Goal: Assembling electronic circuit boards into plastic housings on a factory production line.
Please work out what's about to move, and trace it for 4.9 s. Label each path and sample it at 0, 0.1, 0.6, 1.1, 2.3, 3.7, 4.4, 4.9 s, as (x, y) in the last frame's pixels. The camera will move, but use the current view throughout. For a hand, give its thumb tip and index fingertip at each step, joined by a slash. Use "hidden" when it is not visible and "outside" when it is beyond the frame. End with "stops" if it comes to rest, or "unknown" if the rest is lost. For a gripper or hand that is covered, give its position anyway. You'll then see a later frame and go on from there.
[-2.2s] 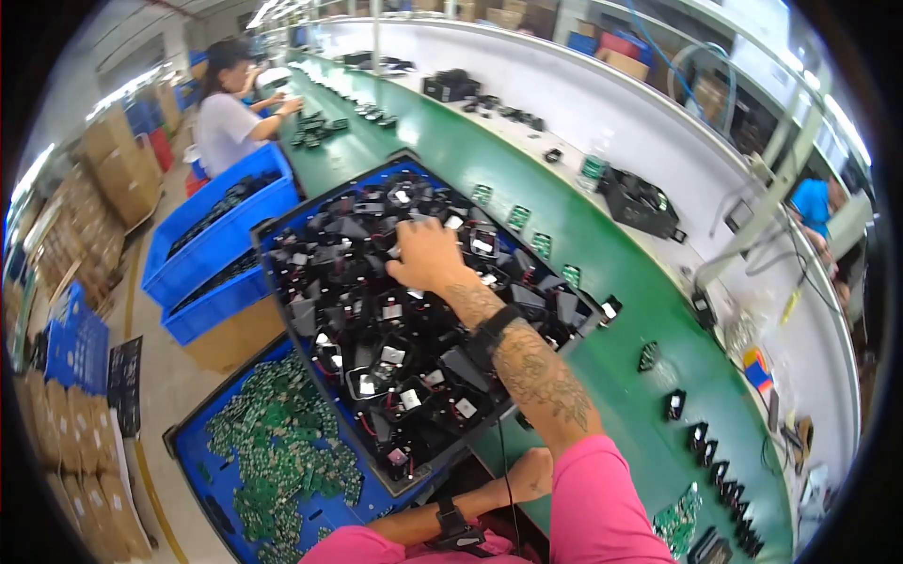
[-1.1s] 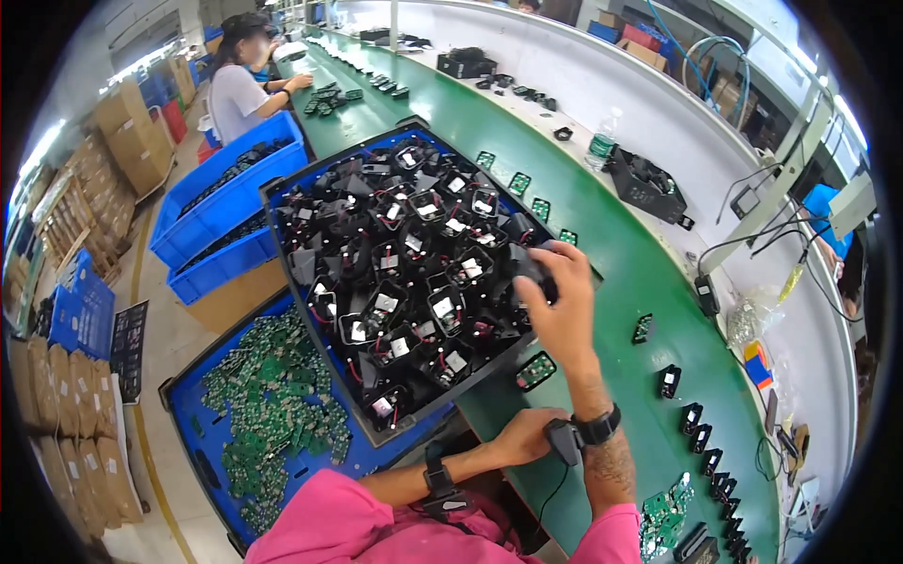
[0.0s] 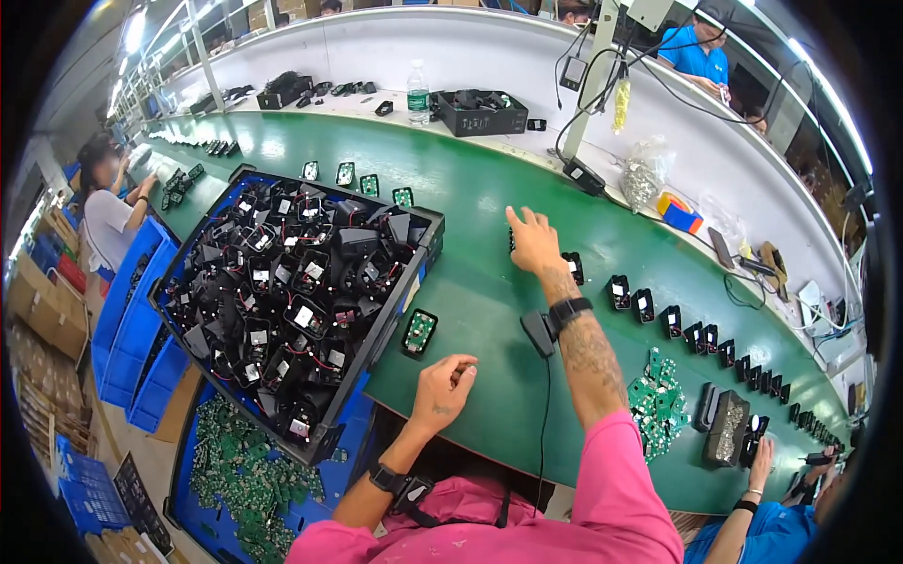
black housing with green circuit board fitted: (514, 240) (507, 237) (484, 242) stops
black plastic housing: (573, 268) (573, 268) (573, 268) (484, 324) (522, 406) (534, 415) (539, 419) (540, 425)
small green circuit board: hidden hidden hidden hidden (604, 458) (551, 437) (544, 442) (529, 445)
left hand: (472, 369)/(471, 361) (468, 369)/(468, 360) (471, 369)/(471, 361) (447, 360)/(460, 346) (521, 405)/(524, 400) (530, 405)/(531, 414) (537, 448)/(545, 409) (533, 450)/(540, 408)
right hand: (515, 251)/(514, 209) (507, 254)/(506, 219) (494, 254)/(515, 221) (483, 338)/(493, 322) (626, 461)/(618, 470) (561, 453)/(566, 447) (555, 456)/(562, 446) (546, 444)/(543, 438)

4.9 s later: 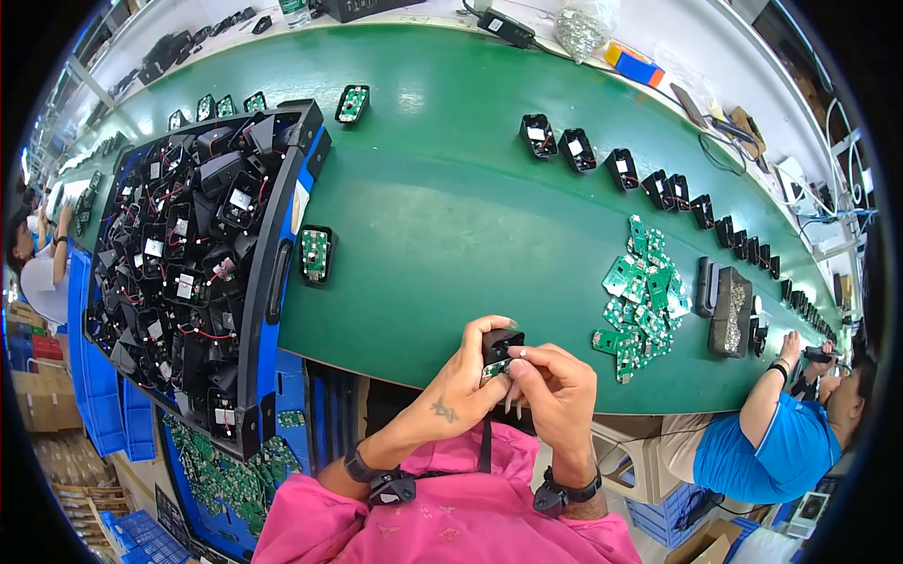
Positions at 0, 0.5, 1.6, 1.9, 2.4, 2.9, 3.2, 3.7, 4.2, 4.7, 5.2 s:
black plastic housing: (502, 348) (488, 342) (504, 346) (489, 339) (485, 341) (487, 361) (470, 387) (483, 412) (479, 382) (474, 330) (475, 323)
small green circuit board: (497, 369) (494, 364) hidden hidden hidden hidden (502, 382) (499, 371) (497, 361) (495, 352) (508, 349)
left hand: (504, 373)/(502, 315) (494, 375)/(482, 309) (506, 363)/(503, 319) (485, 346)/(488, 316) (485, 353)/(478, 316) (492, 379)/(481, 328) (474, 416)/(462, 347) (501, 459)/(486, 381) (494, 402)/(481, 353) (478, 357)/(459, 291) (467, 337)/(464, 293)
right hand: (519, 364)/(513, 357) (518, 373)/(519, 370) (509, 387)/(512, 391) (496, 379)/(503, 378) (492, 375)/(502, 384) (493, 387)/(491, 396) (492, 401)/(489, 404) (500, 409)/(498, 409) (489, 397)/(488, 405) (502, 365)/(501, 375) (529, 350)/(521, 351)

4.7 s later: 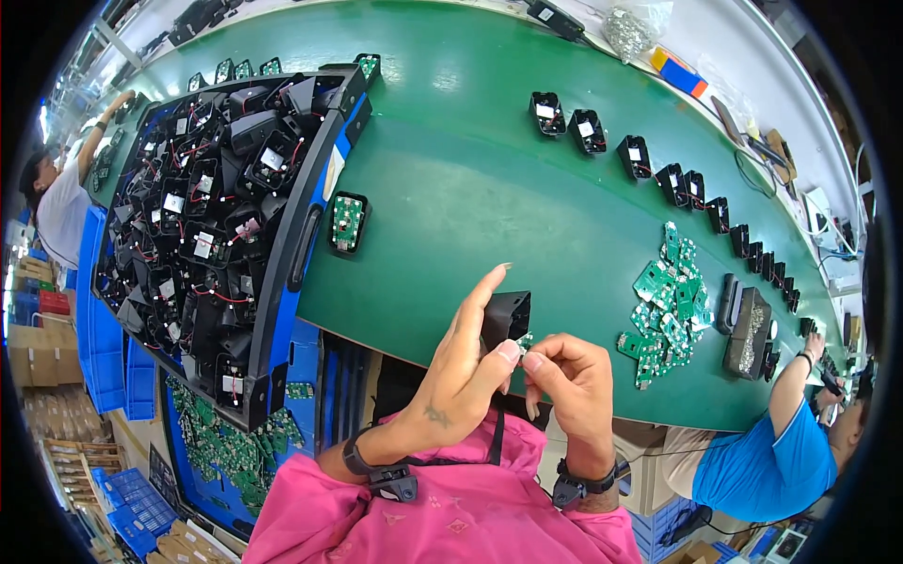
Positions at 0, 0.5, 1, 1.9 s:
black plastic housing: (506, 319) (508, 312) (530, 323) (539, 333)
small green circuit board: (523, 343) (537, 341) (553, 350) (541, 328)
left hand: (510, 347)/(494, 276) (499, 324)/(499, 279) (515, 331)/(522, 289) (528, 352)/(537, 305)
right hand: (529, 357)/(527, 368) (557, 345)/(548, 344) (579, 334)/(565, 355) (547, 334)/(560, 355)

